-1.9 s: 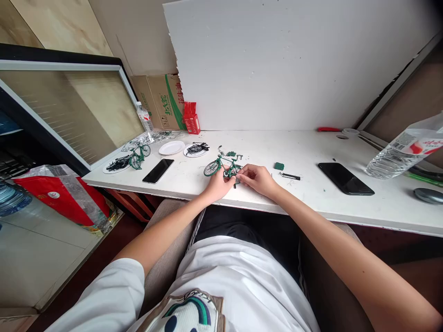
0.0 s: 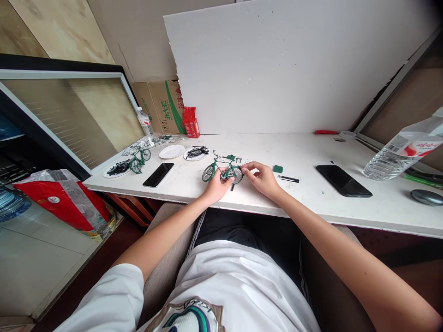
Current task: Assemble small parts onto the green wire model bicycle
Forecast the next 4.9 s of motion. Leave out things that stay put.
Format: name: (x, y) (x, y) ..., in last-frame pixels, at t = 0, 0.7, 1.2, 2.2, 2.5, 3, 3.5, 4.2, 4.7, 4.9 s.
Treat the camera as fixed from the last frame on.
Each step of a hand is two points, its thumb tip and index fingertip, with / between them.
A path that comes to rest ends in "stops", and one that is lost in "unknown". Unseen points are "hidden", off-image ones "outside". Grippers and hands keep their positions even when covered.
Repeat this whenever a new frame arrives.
right hand: (242, 168)/(241, 170) (242, 171)/(242, 175) (242, 171)/(241, 174) (242, 170)/(243, 174) stops

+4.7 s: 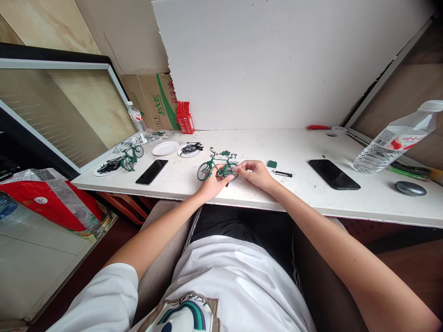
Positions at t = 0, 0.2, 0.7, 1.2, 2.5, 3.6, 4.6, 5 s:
left hand: (232, 176)/(226, 167) (234, 178)/(227, 166) (235, 175)/(233, 170) (233, 171)/(232, 171) (227, 168)/(226, 169) (222, 164)/(219, 166) (226, 167)/(224, 168) (228, 169)/(225, 167)
right hand: (234, 168)/(237, 173) (235, 166)/(239, 173) (235, 165)/(241, 174) (234, 167)/(238, 173) (253, 167)/(246, 170) (234, 173)/(231, 167) (239, 166)/(238, 170) (230, 169)/(229, 171)

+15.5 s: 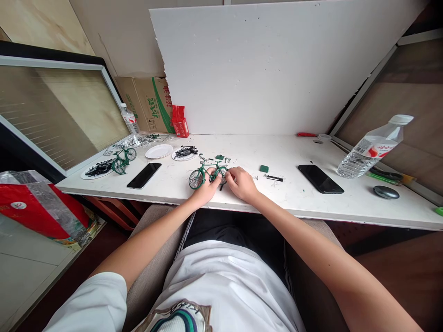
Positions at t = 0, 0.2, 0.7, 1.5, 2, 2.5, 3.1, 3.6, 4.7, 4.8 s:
right hand: (226, 173)/(230, 182) (224, 173)/(230, 182) (225, 173)/(229, 181) (227, 172)/(228, 173) (227, 173)/(227, 166) (228, 173)/(227, 167) (224, 177)/(224, 177) (227, 172)/(226, 172) (252, 181)/(246, 174) (252, 182)/(246, 173)

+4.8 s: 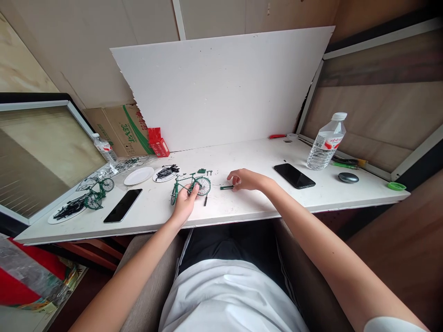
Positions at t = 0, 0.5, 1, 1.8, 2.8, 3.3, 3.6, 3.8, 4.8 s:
small dark pin-shaped bicycle part: (209, 172) (209, 172) (209, 171) (208, 169) (205, 184) stops
right hand: (235, 190)/(228, 182) (234, 174)/(232, 170) (219, 176)/(209, 175) (213, 169)/(208, 173) (211, 186)/(203, 186) (211, 186)/(203, 186) (212, 187)/(204, 187) stops

